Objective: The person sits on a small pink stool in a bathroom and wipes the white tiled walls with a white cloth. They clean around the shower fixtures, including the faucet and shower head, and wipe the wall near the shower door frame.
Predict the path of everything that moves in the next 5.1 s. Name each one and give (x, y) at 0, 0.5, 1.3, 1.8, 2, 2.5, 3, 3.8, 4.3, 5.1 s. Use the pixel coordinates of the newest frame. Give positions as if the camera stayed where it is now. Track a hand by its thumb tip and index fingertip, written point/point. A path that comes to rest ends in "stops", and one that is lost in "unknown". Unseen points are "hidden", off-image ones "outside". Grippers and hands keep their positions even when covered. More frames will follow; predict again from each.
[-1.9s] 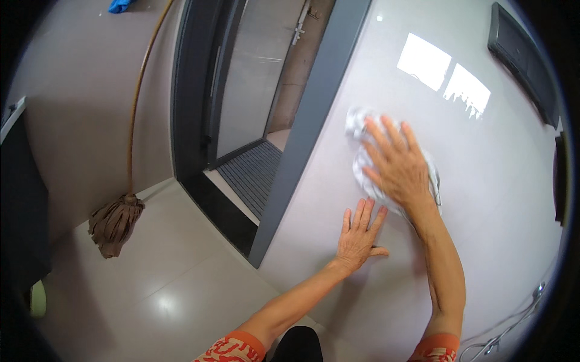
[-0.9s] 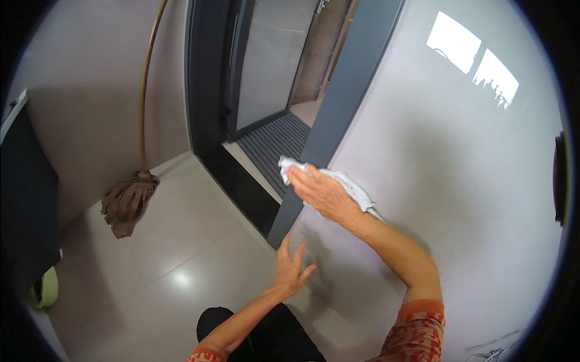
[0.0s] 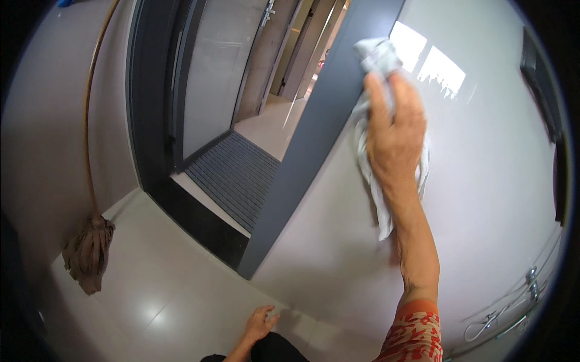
white cleaning cloth: (385, 104) (377, 70) outside hidden hidden hidden hidden hidden hidden (495, 38)
left hand: (278, 318)/(271, 309) (281, 340)/(274, 330) (282, 335)/(270, 321) (385, 72)/(350, 61) (393, 7)/outside outside outside outside outside outside
right hand: (373, 108)/(364, 82) (358, 85)/(361, 59) outside unknown

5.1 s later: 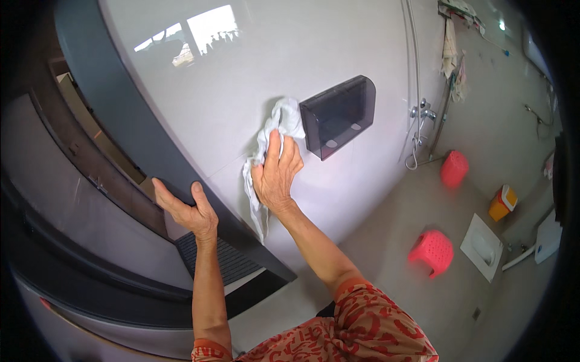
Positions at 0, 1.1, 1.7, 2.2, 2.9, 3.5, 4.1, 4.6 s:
white cleaning cloth: (274, 140) (357, 147) (293, 183) (312, 181) (295, 205) (283, 176) (322, 225) (214, 127)
left hand: (193, 183)/(154, 180) (167, 198)/(132, 198) (188, 184)/(148, 181) (189, 187)/(151, 184) (195, 185)/(155, 181) (197, 185)/(156, 180) (197, 185)/(158, 180) (200, 187)/(164, 180)
right hand: (256, 163)/(275, 133) (353, 146)/(366, 140) (273, 200)/(287, 181) (298, 199)/(305, 181) (276, 214)/(298, 197) (270, 200)/(272, 175) (323, 230)/(321, 215) (219, 155)/(220, 121)

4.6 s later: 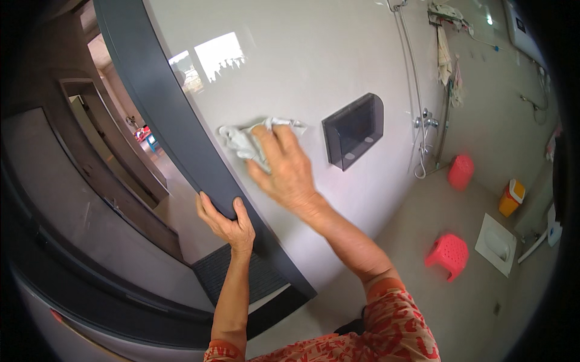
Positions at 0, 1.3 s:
white cleaning cloth: (254, 140) (282, 39)
left hand: (236, 198)/(200, 192) (291, 168)/(276, 152)
right hand: (257, 165)/(260, 134) (282, 46)/(271, 28)

